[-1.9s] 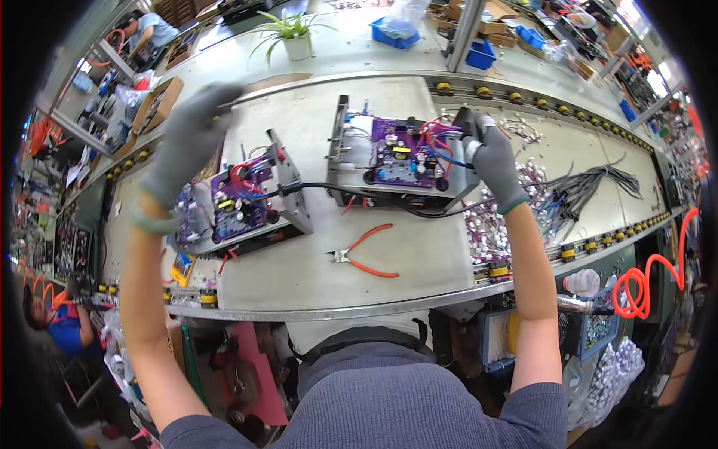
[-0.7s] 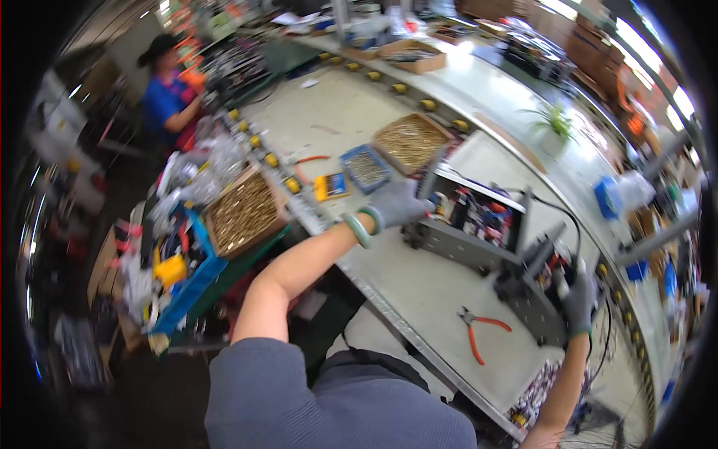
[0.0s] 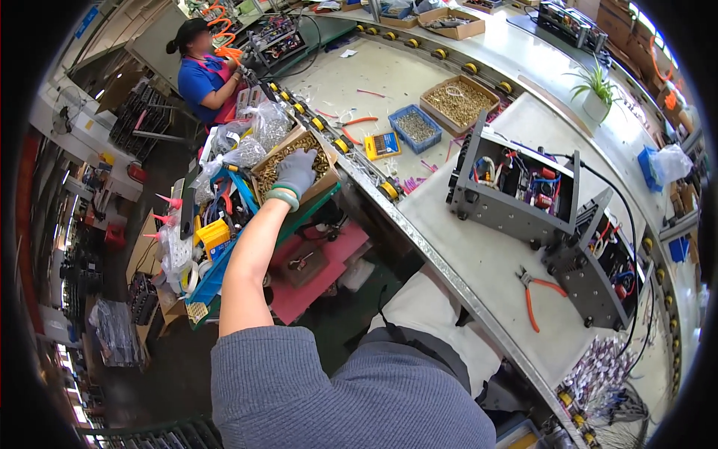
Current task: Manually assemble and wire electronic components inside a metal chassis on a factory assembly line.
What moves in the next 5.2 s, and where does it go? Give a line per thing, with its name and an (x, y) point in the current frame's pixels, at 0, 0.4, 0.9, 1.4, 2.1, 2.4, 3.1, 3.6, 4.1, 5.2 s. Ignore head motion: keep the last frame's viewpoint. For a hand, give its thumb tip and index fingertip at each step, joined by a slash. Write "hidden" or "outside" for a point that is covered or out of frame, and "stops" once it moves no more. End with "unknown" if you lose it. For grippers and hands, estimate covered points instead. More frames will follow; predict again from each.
pneumatic screwdriver with orange coiled hose: hidden (576, 448) (597, 425) (550, 340) (643, 365) (654, 342) (646, 307) (617, 202) (588, 189) (641, 187)
small brass screw: hidden hidden hidden hidden hidden hidden hidden (533, 209) (502, 218) hidden
left hand: (314, 172)/(312, 155) (282, 145)/(288, 144) (274, 151)/(291, 147) (324, 168)/(337, 161) (541, 254)/(542, 280) (544, 246)/(542, 275) (538, 247)/(533, 274) (498, 218)/(507, 248) (505, 169)/(510, 163) (495, 176)/(491, 170)
right hand: (605, 372)/(624, 361) (582, 407)/(597, 396) (578, 399)/(586, 388) (527, 333)/(553, 310) (615, 344)/(636, 303) (616, 343)/(630, 293) (613, 294)/(623, 250) (629, 193)/(615, 167) (591, 181)/(577, 162) (648, 183)/(626, 139)

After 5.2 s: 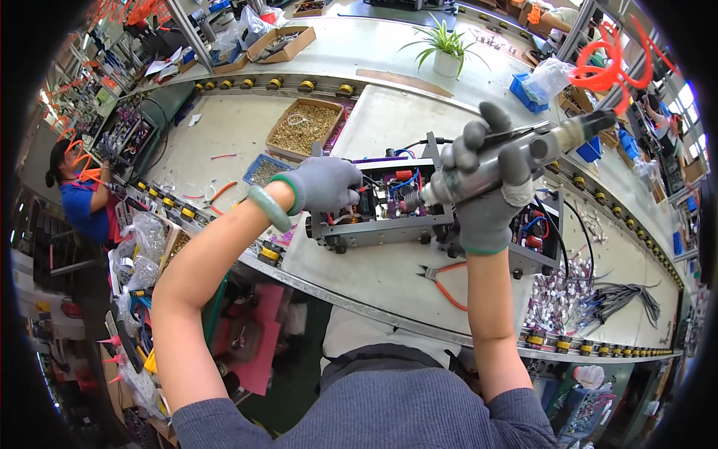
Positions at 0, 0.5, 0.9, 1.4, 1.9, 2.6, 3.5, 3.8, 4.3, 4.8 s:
pneumatic screwdriver with orange coiled hose: (507, 163) (474, 133) (472, 134) (467, 135) (456, 140) (371, 110) (516, 253) (519, 261) (522, 264) (544, 256)
left hand: (352, 200)/(348, 192) (351, 188)/(351, 186) (361, 203)/(348, 195) (360, 194)/(356, 187) (362, 195)/(353, 194) (309, 165)/(316, 158) (356, 253)/(374, 244) (361, 246)/(379, 250) (381, 246)/(403, 251) (338, 219)/(328, 215)
right hand: (516, 153)/(475, 107) (444, 121)/(450, 104) (442, 123)/(445, 109) (436, 123)/(439, 110) (416, 135)/(423, 116) (356, 139)/(359, 117) (462, 252)/(473, 208) (461, 259)/(479, 220) (531, 260)/(525, 207) (568, 272)/(557, 196)

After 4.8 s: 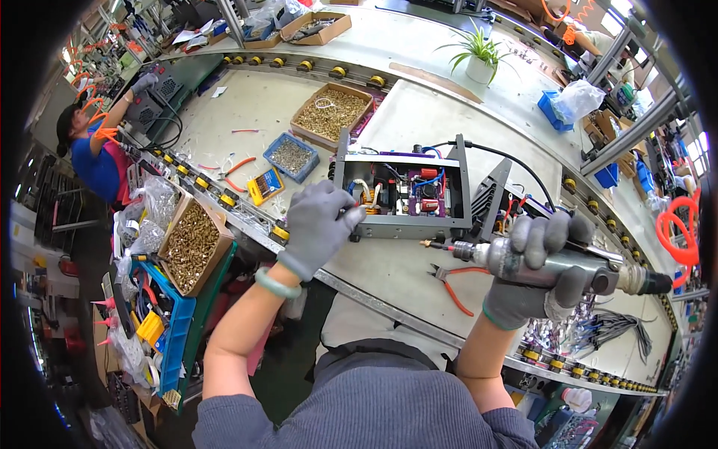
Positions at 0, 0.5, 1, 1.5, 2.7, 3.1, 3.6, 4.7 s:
pneumatic screwdriver with orange coiled hose: (561, 267) (554, 262) (553, 248) (497, 200) (557, 285) (572, 307) (604, 338) (609, 334)
small brass screw: (426, 244) (422, 247) (425, 224) hidden hidden hidden hidden hidden
left hand: (359, 207)/(349, 202) (376, 204)/(361, 198) (374, 212)/(369, 211) (375, 213)/(373, 211) (413, 269)/(425, 267) (443, 260)/(450, 255) (489, 252)/(501, 265) (506, 232)/(513, 211)
right hand: (582, 285)/(579, 212) (562, 270)/(555, 203) (541, 253)/(539, 192) (449, 193)/(455, 165) (516, 275)/(531, 237) (538, 296)/(555, 258) (603, 335)/(600, 294) (615, 334)/(622, 298)

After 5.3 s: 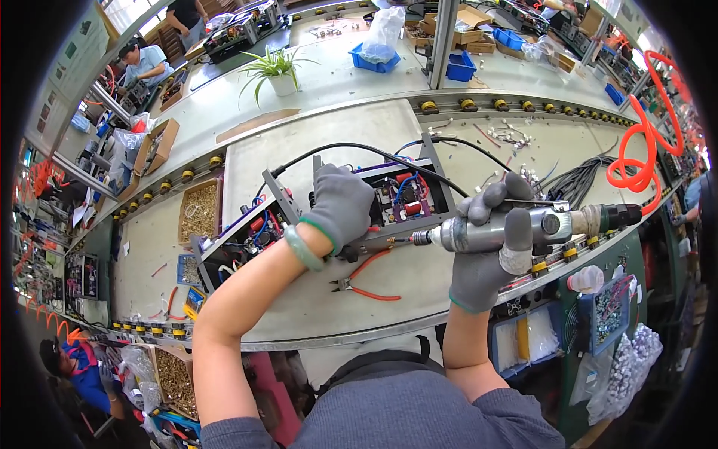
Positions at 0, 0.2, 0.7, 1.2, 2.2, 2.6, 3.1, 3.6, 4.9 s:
pneumatic screwdriver with orange coiled hose: (525, 228) (516, 193) (454, 148) (373, 122) (508, 262) (512, 258) (537, 249) (503, 191) (444, 221)
small brass screw: hidden hidden hidden hidden hidden (362, 255) (398, 242) hidden hidden
left hand: (356, 211)/(351, 204) (361, 207)/(358, 197) (364, 209)/(363, 197) (362, 203)/(359, 187) (366, 245)/(386, 257) (358, 235)/(371, 229) (371, 224)/(368, 224) (369, 229)/(359, 230) (313, 269)/(298, 247)
right hand: (526, 218)/(514, 176) (499, 177)/(500, 150) (409, 146)/(421, 127) (343, 154)/(346, 134) (521, 294)/(487, 221) (526, 282)/(513, 195) (543, 268)/(537, 189) (467, 190)/(465, 149) (412, 247)/(396, 196)

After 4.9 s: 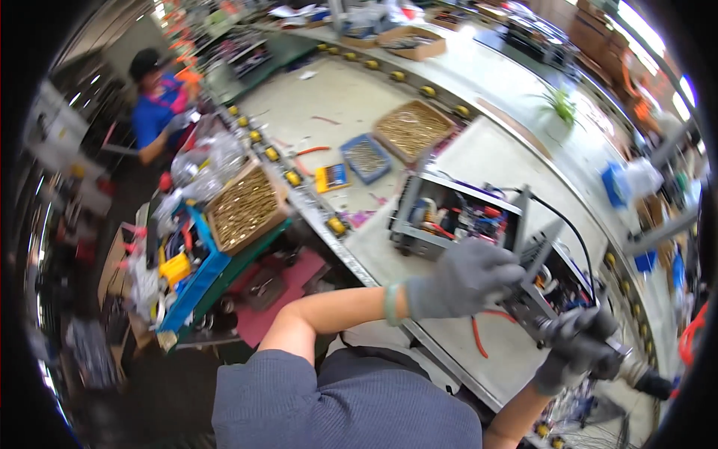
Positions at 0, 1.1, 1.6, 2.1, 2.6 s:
pneumatic screwdriver with orange coiled hose: (600, 357) (461, 292) (472, 288) (569, 306) (560, 354)
left hand: (501, 290)/(521, 272) (358, 151)/(357, 151) (337, 143)/(341, 149) (425, 205)/(441, 213) (462, 276)/(477, 249)
right hand: (577, 352)/(593, 314) (438, 288)/(454, 272) (449, 287)/(463, 272) (535, 272)/(567, 245) (529, 331)/(557, 291)

